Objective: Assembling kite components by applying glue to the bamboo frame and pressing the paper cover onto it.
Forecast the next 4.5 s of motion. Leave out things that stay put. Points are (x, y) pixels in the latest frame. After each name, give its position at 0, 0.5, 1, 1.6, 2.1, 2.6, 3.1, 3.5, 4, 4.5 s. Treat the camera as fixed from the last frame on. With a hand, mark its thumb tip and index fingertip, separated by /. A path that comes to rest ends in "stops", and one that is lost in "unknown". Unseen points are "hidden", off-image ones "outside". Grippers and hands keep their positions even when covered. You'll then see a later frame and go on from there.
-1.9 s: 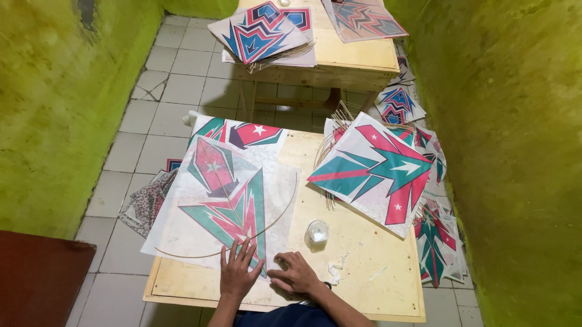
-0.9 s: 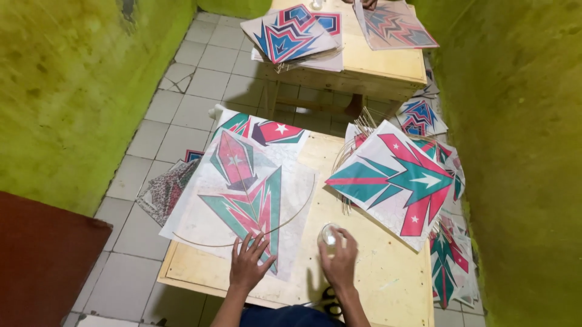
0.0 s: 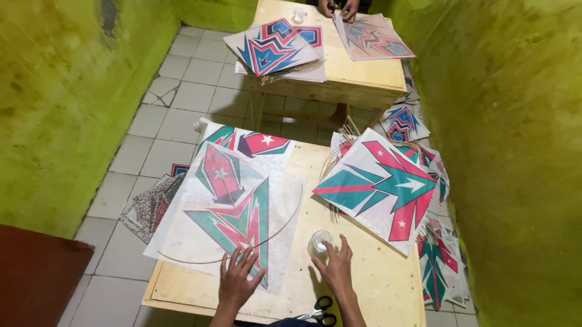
right hand: (313, 260)/(322, 243) (314, 256)/(319, 248) (306, 252)/(315, 250) (310, 251)/(317, 249) (310, 253)/(315, 250) (298, 261)/(310, 249) (272, 283)/(273, 257) (273, 281)/(274, 261) (272, 281)/(274, 268) (272, 285)/(271, 275)

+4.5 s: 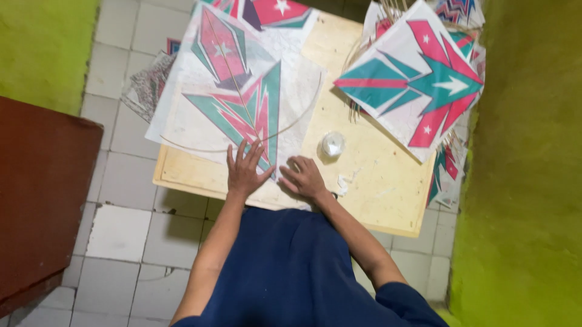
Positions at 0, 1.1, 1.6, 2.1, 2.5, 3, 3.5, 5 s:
right hand: (281, 179)/(280, 170) (285, 173)/(286, 166) (284, 178)/(283, 171) (283, 178)/(282, 170) (285, 172)/(286, 165) (286, 171)/(286, 164) (283, 175)/(285, 165) (285, 164)/(285, 156)

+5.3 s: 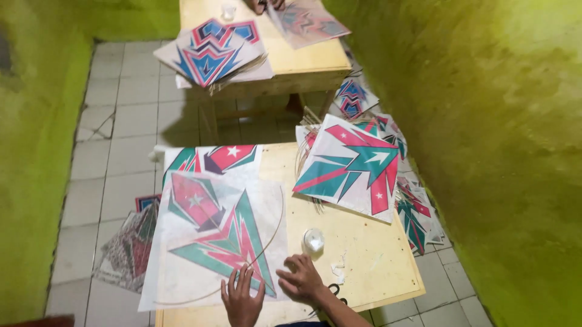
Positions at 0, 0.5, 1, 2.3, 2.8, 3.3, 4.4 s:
left hand: (263, 282)/(253, 269) (265, 285)/(254, 272) (272, 287)/(253, 269) (274, 283)/(267, 268) (272, 284)/(266, 269) (274, 286)/(267, 271) (276, 288)/(268, 272)
right hand: (279, 280)/(278, 273) (280, 298)/(276, 290) (291, 278)/(288, 271) (310, 252)/(311, 240) (310, 254)/(319, 245) (281, 281)/(279, 263) (281, 288)/(278, 274)

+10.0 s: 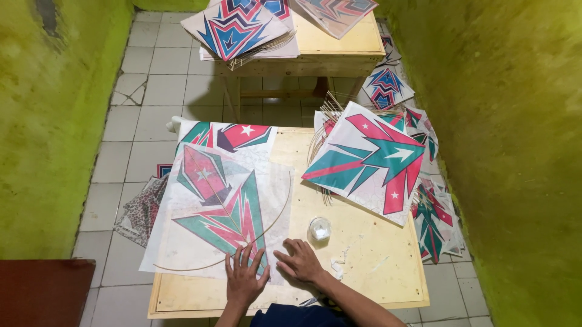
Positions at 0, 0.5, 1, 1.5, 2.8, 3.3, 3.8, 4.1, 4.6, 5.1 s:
right hand: (278, 264)/(275, 253) (275, 260)/(275, 247) (277, 255)/(277, 242) (280, 259)/(277, 247) (272, 285)/(268, 274) (311, 237)/(315, 225) (307, 236)/(317, 226) (309, 237)/(316, 234) (307, 254)/(313, 249) (311, 259)/(316, 248)

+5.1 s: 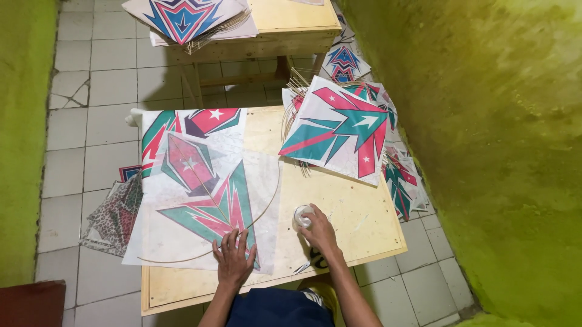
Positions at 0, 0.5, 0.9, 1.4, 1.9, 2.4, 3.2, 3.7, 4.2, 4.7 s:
right hand: (300, 227)/(303, 217) (297, 228)/(304, 226) (296, 222)/(301, 218) (297, 222)/(300, 212) (302, 214)/(309, 207) (304, 212)/(312, 202) (269, 235)/(271, 218) (270, 237)/(269, 228) (268, 240)/(269, 230) (266, 244)/(268, 234)

